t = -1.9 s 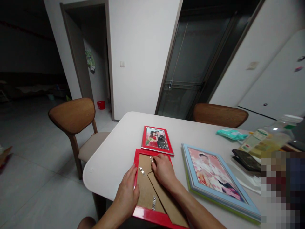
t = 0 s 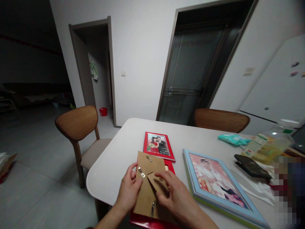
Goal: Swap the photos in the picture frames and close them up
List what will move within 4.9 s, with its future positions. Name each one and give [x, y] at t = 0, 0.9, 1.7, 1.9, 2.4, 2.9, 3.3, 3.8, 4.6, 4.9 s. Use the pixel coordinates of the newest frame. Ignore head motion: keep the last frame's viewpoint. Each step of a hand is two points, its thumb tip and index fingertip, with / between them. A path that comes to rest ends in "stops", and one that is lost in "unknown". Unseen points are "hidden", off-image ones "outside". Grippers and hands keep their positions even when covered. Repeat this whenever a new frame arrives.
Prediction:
red picture frame (purple photo): [157, 194] [166, 193] [162, 193] [159, 191] stops
brown backing board with stand: [152, 186] [114, 176] stops
purple wedding photo with cream paper back: hidden [163, 185] [133, 182] [134, 181] [130, 164] [165, 189] [162, 186] [159, 185] [158, 189] [158, 190]
left hand: [142, 178]/[138, 164] [175, 217]/[163, 176] [116, 196]/[117, 180] [124, 211]/[134, 186] [127, 180]/[127, 164] [143, 199]/[145, 180] [148, 209]/[150, 191] [150, 210]/[154, 198] [139, 222]/[144, 200] [102, 203]/[107, 185]
right hand: [161, 190]/[155, 175] [176, 173]/[179, 160] [175, 184]/[170, 175] [154, 181]/[153, 165] [142, 169]/[145, 155] [175, 177]/[169, 163] [172, 175]/[165, 164] [168, 173]/[164, 168] [157, 174]/[156, 168] [120, 199]/[123, 185]

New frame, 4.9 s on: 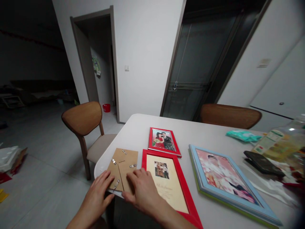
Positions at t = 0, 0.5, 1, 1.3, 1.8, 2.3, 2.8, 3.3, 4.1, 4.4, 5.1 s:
red picture frame (purple photo): [166, 186] [166, 186] [166, 186] [166, 186] [165, 182] [165, 183] [164, 181] [163, 182] [163, 174] [189, 162] [233, 173]
brown backing board with stand: [122, 170] [155, 181] [165, 180] [165, 178] [165, 178] [165, 178] [165, 178] [165, 178] [163, 173] [184, 155] hidden
purple wedding photo with cream paper back: [166, 183] [166, 183] hidden hidden hidden hidden hidden hidden hidden hidden [232, 171]
left hand: [110, 193]/[115, 177] [145, 204]/[145, 186] [162, 216]/[159, 198] [158, 219]/[156, 203] [157, 221]/[155, 204] [157, 221]/[155, 203] [156, 220]/[155, 203] [156, 221]/[154, 203] [157, 206]/[151, 199] [186, 191]/[167, 164] [209, 183]/[204, 165]
right hand: [128, 190]/[130, 177] [170, 203]/[159, 186] [175, 200]/[167, 189] [169, 211]/[159, 202] [176, 189]/[169, 179] [171, 180]/[166, 177] [148, 172]/[149, 179] [149, 167]/[149, 169] [181, 159]/[176, 156] [183, 167]/[170, 166] [247, 171]/[242, 168]

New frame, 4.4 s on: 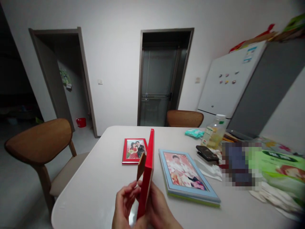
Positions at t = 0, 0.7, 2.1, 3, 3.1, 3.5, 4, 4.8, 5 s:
red picture frame (purple photo): [148, 172] [187, 170] [183, 172] stops
red picture frame (red-dress photo): [135, 151] [135, 151] [126, 182] [125, 186] [126, 188] stops
wedding photo with red dress: [135, 149] [135, 149] [125, 180] hidden hidden hidden hidden hidden hidden
left hand: [145, 203]/[131, 179] [172, 185]/[167, 169] unknown
right hand: [147, 177]/[137, 179] [196, 165]/[194, 163] [152, 193]/[145, 178] [131, 216]/[124, 203] [131, 210]/[124, 204] [123, 204]/[120, 205] [140, 176]/[137, 179] [121, 172]/[122, 171] [126, 167]/[127, 166]

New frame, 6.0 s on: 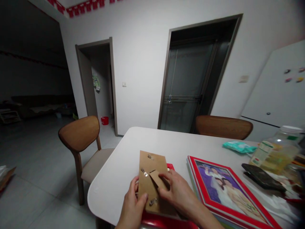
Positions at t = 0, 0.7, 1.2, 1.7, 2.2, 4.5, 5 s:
red picture frame (red-dress photo): [164, 200] [160, 192] [165, 193] [159, 194] stops
brown backing board with stand: [154, 183] [123, 186] [119, 185] stops
wedding photo with red dress: hidden [161, 189] [153, 177] [132, 190] [129, 184] [157, 190] [157, 194]
left hand: [145, 194]/[141, 177] [113, 185]/[112, 171] [157, 201]/[160, 177] [114, 202]/[115, 187] [125, 220]/[136, 190] unknown
right hand: [161, 187]/[156, 179] [178, 187]/[177, 170] [173, 177]/[176, 163] [176, 191]/[174, 179] [139, 179]/[142, 163] [160, 191]/[156, 183] [148, 184]/[145, 174]

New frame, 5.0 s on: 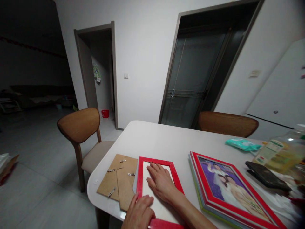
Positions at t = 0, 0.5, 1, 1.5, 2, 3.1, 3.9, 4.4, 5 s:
red picture frame (red-dress photo): [160, 191] [160, 189] [176, 183] [162, 189] [157, 187] [157, 187] [153, 187] stops
brown backing board with stand: [119, 179] [119, 179] [119, 179] [119, 180] [113, 187] [155, 180] [149, 183] stops
wedding photo with red dress: [158, 189] [159, 186] [174, 180] [161, 186] [159, 187] hidden hidden hidden hidden
left hand: outside/[155, 218] [152, 224]/[154, 216] [165, 219]/[166, 211] [116, 202]/[115, 182] [103, 210]/[105, 197] [151, 208]/[155, 206] [150, 226]/[147, 212] [148, 225]/[145, 211] [147, 224]/[145, 211]
right hand: [149, 178]/[146, 168] [171, 186]/[169, 169] [195, 186]/[187, 167] [179, 188]/[175, 174] [117, 214]/[115, 191] [171, 201]/[163, 187] [157, 217]/[151, 213] [166, 176]/[163, 179] [147, 177]/[144, 179]

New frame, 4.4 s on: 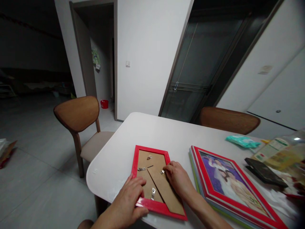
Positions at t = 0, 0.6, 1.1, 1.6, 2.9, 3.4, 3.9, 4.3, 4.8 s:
red picture frame (purple photo): [231, 182] [231, 182] [231, 182] [231, 182] [231, 182] [231, 182] [215, 207] [171, 177] [166, 175]
red picture frame (red-dress photo): [155, 180] [154, 180] [154, 178] [154, 182] [191, 176] [269, 187] [236, 182] [174, 154] [164, 151]
wedding photo with red dress: hidden hidden hidden hidden [180, 168] [256, 182] [226, 177] [172, 153] [163, 149]
light blue picture frame: [229, 211] [229, 211] [229, 211] [229, 211] [229, 211] [229, 211] [192, 192] [169, 181] [168, 181]
green picture frame: [226, 214] [226, 214] [226, 214] [226, 214] [226, 214] [226, 214] [236, 219] [179, 188] [170, 185]
left hand: [148, 214]/[145, 202] [147, 214]/[145, 202] [146, 213]/[145, 201] [145, 216]/[144, 203] [161, 181]/[147, 161] [237, 200]/[228, 180] [213, 202]/[200, 172] [160, 173]/[150, 152] [156, 176]/[146, 150]
right hand: [167, 169]/[163, 171] [147, 169]/[145, 171] [140, 166]/[140, 168] [150, 157]/[149, 158] [209, 172]/[195, 166] [274, 179]/[257, 173] [251, 188]/[233, 177] [186, 157]/[179, 154] [178, 153]/[174, 158]

